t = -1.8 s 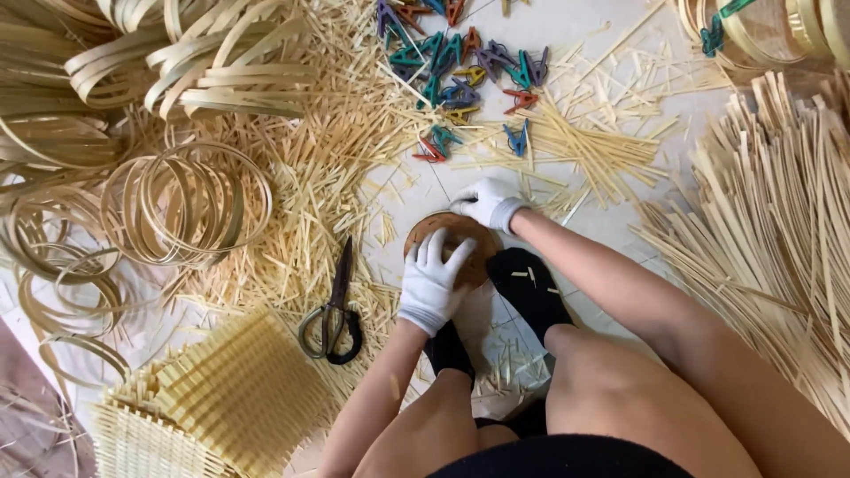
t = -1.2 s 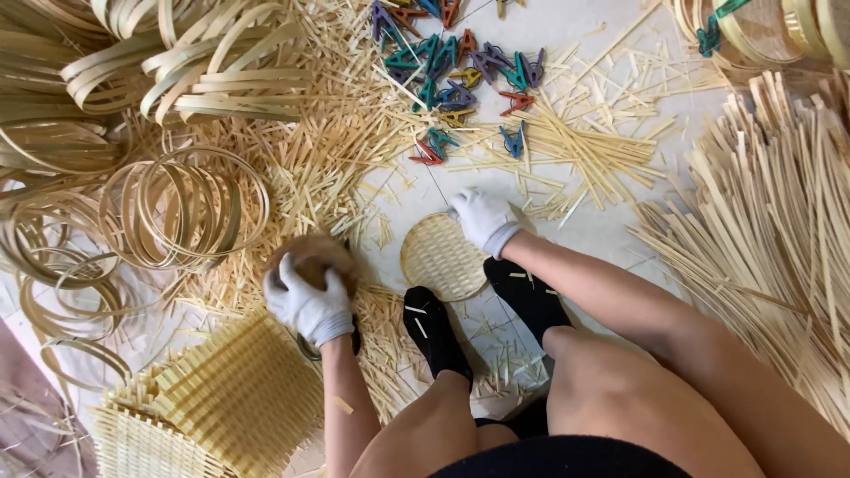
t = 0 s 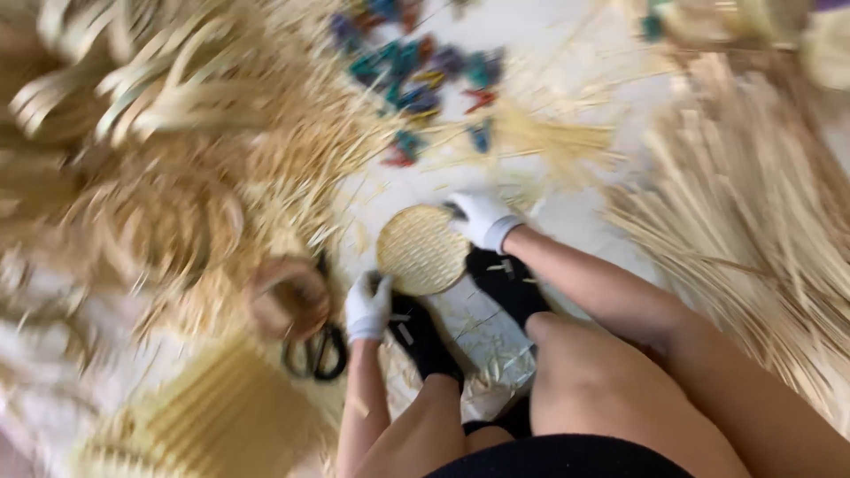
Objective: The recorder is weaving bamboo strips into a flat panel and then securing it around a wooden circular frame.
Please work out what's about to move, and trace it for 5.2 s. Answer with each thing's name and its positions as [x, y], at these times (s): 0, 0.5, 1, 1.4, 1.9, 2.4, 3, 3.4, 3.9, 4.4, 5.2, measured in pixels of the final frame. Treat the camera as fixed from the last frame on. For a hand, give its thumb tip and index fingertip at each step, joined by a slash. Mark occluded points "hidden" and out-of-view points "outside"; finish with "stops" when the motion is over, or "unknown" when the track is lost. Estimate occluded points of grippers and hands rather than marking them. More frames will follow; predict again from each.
round woven bamboo tray: [422, 250] [422, 250] [424, 264] [425, 266] [433, 271] [432, 270] [433, 268] [434, 267] [435, 267] [433, 273] [441, 245]
long thin bamboo strip: hidden hidden [536, 177] [482, 155] [478, 159] [499, 219] [509, 229] [535, 219] [543, 223] [529, 220] hidden
red plastic clip: [397, 158] [397, 158] [397, 158] [397, 158] [397, 158] [397, 158] [397, 158] [397, 167] [385, 181] [405, 230] [392, 254]
left hand: [389, 277]/[381, 277] [368, 273]/[364, 266] [386, 256]/[380, 250] [386, 265]/[380, 256] [397, 247]/[383, 254] [393, 253]/[388, 250] [395, 248]/[389, 251] [396, 247]/[389, 248] [397, 245]/[389, 249] [398, 246]/[389, 251] [390, 261]/[394, 280]
right hand: [451, 218]/[450, 204] [675, 178]/[688, 165] [444, 200]/[442, 198] [410, 227]/[408, 222] [407, 231]/[405, 226] [422, 231]/[424, 224] [394, 187]/[395, 162] [395, 174]/[396, 166] [384, 198]/[389, 164] [412, 229]/[405, 219] [402, 209]/[402, 211]

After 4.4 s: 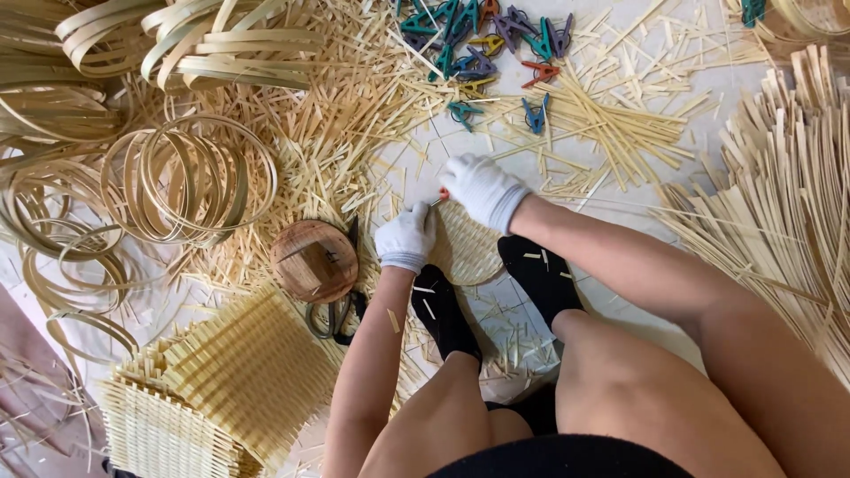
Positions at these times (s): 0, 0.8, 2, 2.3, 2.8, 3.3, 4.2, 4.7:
round woven bamboo tray: [466, 243] [477, 216] [471, 240] [472, 239] [473, 244] [463, 234] [464, 236] [455, 218]
long thin bamboo strip: [578, 200] hidden [574, 200] [567, 199] [556, 194] [447, 193] [446, 193] hidden
red plastic clip: [442, 195] [425, 218] [448, 282] [450, 282] [455, 286] [491, 275] [488, 276] [501, 222]
left hand: [434, 211]/[424, 215] [423, 225]/[424, 245] [432, 249]/[419, 228] [423, 227]/[421, 228] [432, 218]/[436, 200] [422, 241]/[416, 207] [430, 203]/[426, 199] [414, 207]/[409, 206]
right hand: [452, 195]/[446, 183] [444, 173]/[444, 175] [472, 202]/[464, 195] [463, 201]/[462, 194] [458, 197]/[458, 190] [475, 190]/[467, 182] [473, 194]/[470, 185] [449, 160]/[452, 158]

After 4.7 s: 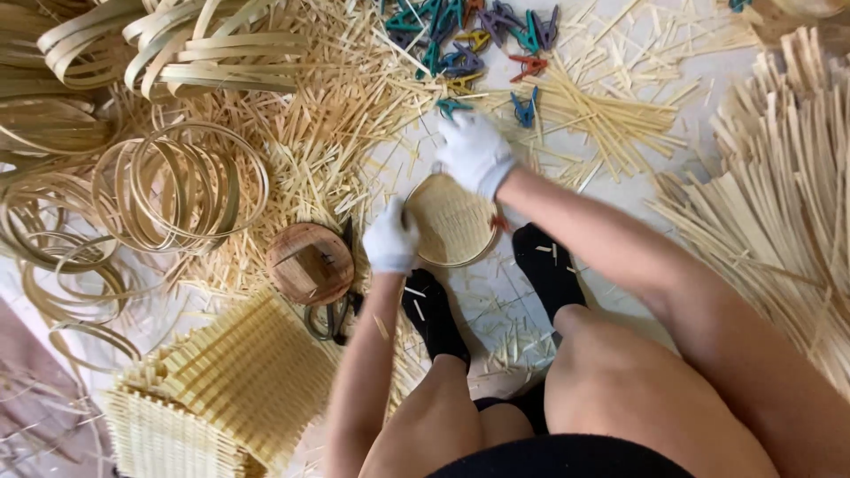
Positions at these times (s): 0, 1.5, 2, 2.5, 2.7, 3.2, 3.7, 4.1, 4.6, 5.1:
round woven bamboo tray: [450, 219] [458, 237] [461, 244] [467, 244] stops
red plastic clip: [498, 222] hidden hidden hidden [474, 204] hidden hidden hidden hidden [454, 211]
left hand: [409, 209]/[404, 209] [435, 205]/[445, 189] [418, 232]/[408, 227] [428, 215]/[426, 212] [428, 220]/[426, 216] [431, 219]/[429, 214] [432, 219]/[430, 216] [434, 216]/[430, 216] [433, 215]/[430, 217] [442, 212]/[441, 207]
right hand: [442, 162]/[445, 160] [462, 188]/[464, 177] [445, 197]/[448, 197] [450, 201]/[453, 197] [476, 219]/[482, 179] [458, 211]/[458, 186] [457, 197]/[456, 192] [467, 202]/[474, 193] [451, 208]/[458, 200] [462, 205]/[458, 201]

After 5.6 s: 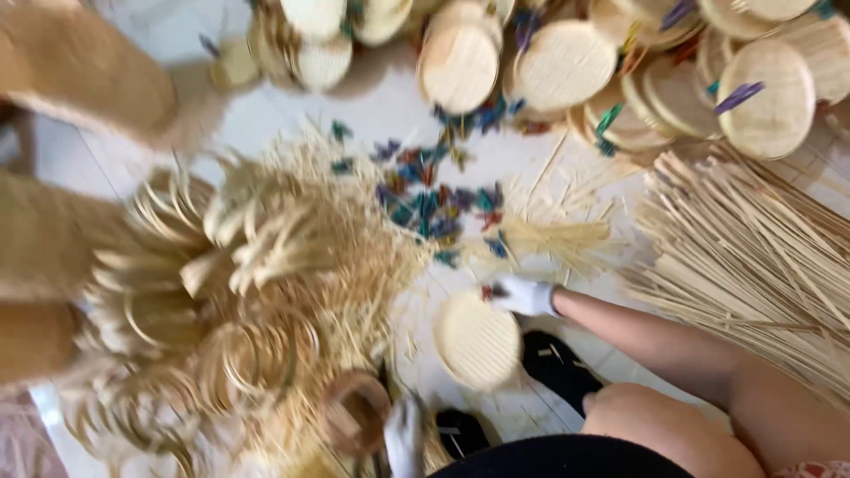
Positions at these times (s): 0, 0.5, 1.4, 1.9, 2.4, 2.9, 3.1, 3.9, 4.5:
round wooden mold with block handle: [356, 412] [356, 412] [356, 412] [356, 412] [356, 412] [356, 412] [356, 412] [378, 339] [394, 284]
thin stack of woven bamboo panels: [294, 331] [294, 331] [294, 331] [350, 392] [357, 357] [487, 288] [489, 289] [365, 331] [306, 353]
square woven bamboo panel: hidden hidden hidden hidden [371, 352] [493, 289] [496, 292] [504, 265] [487, 258]
right hand: [494, 303]/[497, 300] [428, 102]/[453, 73] [583, 377]/[549, 338] [578, 331]/[553, 294] [437, 395]/[425, 322] [483, 347]/[492, 282] [485, 352]/[492, 279] [526, 278]/[521, 262] [533, 247]/[536, 244]

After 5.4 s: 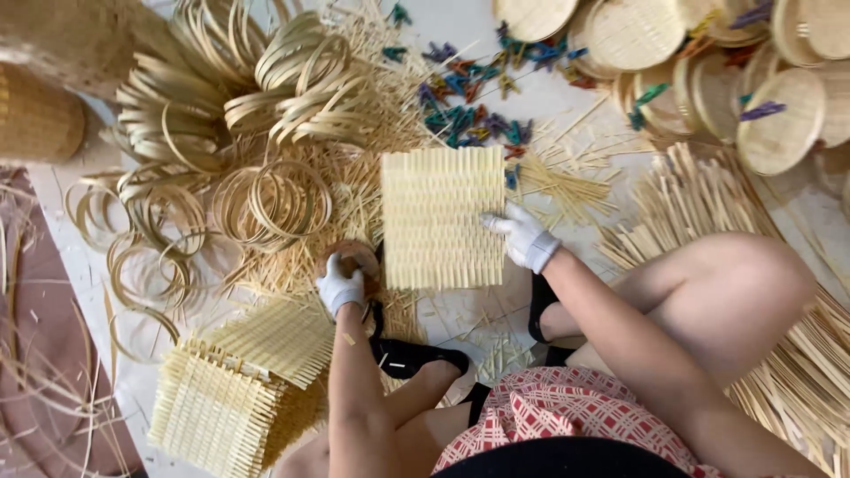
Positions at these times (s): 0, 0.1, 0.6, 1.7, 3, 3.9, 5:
round wooden mold with block handle: [352, 266] [353, 271] [318, 306] [353, 315] [420, 274] [417, 270] [450, 233]
square woven bamboo panel: [444, 218] [445, 222] [465, 256] [445, 270] [410, 266] [410, 266] [446, 232]
left hand: [359, 270]/[336, 253] [353, 272]/[333, 256] [315, 309]/[298, 274] [377, 326]/[353, 284] [444, 304]/[389, 258] [444, 296]/[386, 250] [312, 297]/[297, 268]
right hand: [486, 219]/[480, 203] [500, 223]/[488, 203] [547, 281]/[531, 263] [504, 259]/[512, 190] [483, 234]/[449, 242] [482, 228]/[448, 233] [490, 237]/[474, 202]

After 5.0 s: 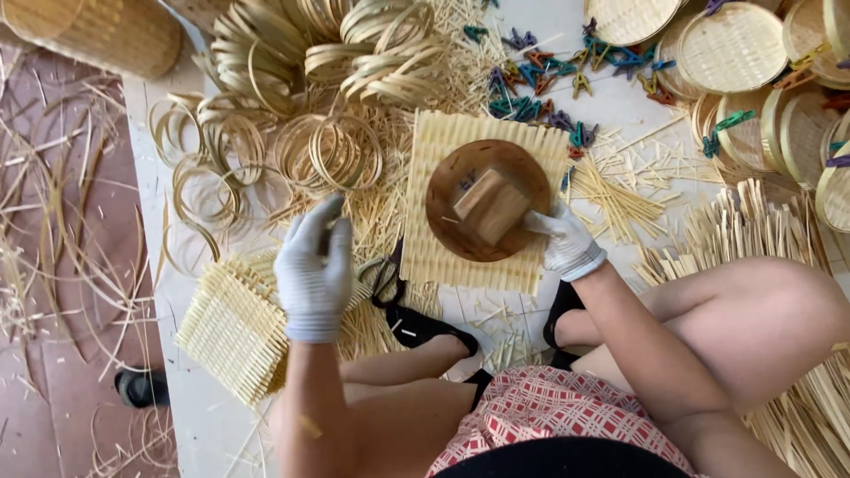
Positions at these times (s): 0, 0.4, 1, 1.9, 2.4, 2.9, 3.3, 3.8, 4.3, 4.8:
round wooden mold with block handle: [487, 200] [498, 192] [501, 197] [495, 200] [492, 201] [492, 191] [487, 192] [493, 181] [475, 190] [506, 168]
square woven bamboo panel: [483, 202] [489, 192] [495, 197] [490, 210] [488, 209] [487, 196] [484, 194] [489, 184] [475, 192] [499, 174]
short flat bamboo strip: hidden hidden hidden hidden hidden hidden hidden hidden [396, 171] [160, 263]
left hand: [350, 218]/[343, 190] [389, 268]/[396, 254] [405, 254]/[402, 245] [427, 271]/[424, 270] [412, 267]/[413, 247] [386, 258]/[391, 249] [408, 267]/[405, 266] [336, 237]/[336, 238] [396, 252]/[397, 253] [113, 333]/[120, 335]
right hand: [525, 214]/[516, 180] [539, 209]/[530, 172] [543, 211]/[532, 176] [536, 211]/[521, 183] [535, 211]/[519, 175] [535, 205]/[524, 169] [527, 208]/[521, 170] [528, 201]/[520, 167] [515, 204]/[506, 170] [534, 190]/[530, 164]

